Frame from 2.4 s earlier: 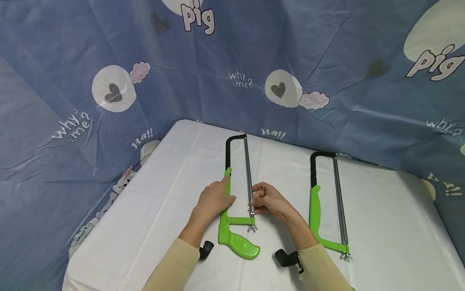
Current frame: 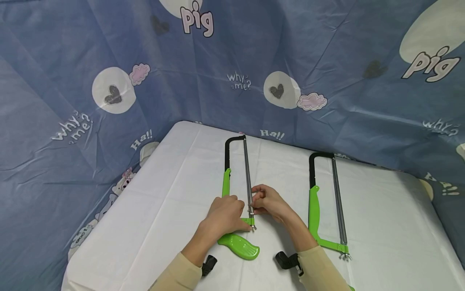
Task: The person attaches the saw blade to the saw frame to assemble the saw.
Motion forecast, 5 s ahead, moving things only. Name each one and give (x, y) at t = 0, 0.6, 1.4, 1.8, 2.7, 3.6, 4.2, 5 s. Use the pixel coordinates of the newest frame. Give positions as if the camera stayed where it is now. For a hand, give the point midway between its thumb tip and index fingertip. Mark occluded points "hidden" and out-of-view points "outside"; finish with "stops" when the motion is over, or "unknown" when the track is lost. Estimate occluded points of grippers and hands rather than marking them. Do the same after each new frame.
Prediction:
left hand: (241, 224) (232, 199) (223, 197) stops
right hand: (247, 198) (247, 198) (250, 204) (254, 220) (252, 229) stops

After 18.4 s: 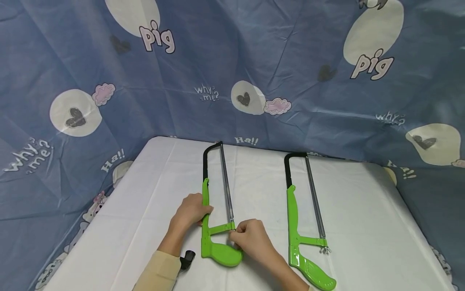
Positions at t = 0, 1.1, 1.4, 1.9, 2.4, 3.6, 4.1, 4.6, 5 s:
right hand: (229, 240) (223, 233) (222, 231) (224, 235) (224, 233) (228, 239) (226, 241) (229, 241) (234, 239)

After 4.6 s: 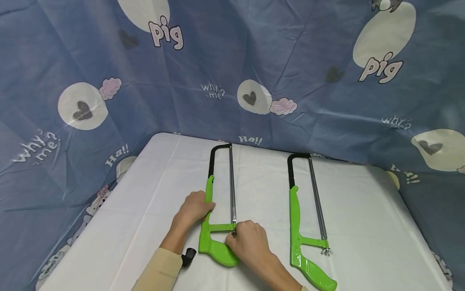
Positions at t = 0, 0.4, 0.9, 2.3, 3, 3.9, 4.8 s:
green hacksaw: (209, 204) (211, 203) (211, 204) (225, 205) (234, 205) (238, 206) (239, 206)
left hand: (206, 206) (208, 208) (209, 208) (223, 210) (231, 210) (236, 210) (234, 206)
right hand: (232, 239) (237, 238) (235, 238) (248, 240) (256, 242) (259, 244) (259, 230)

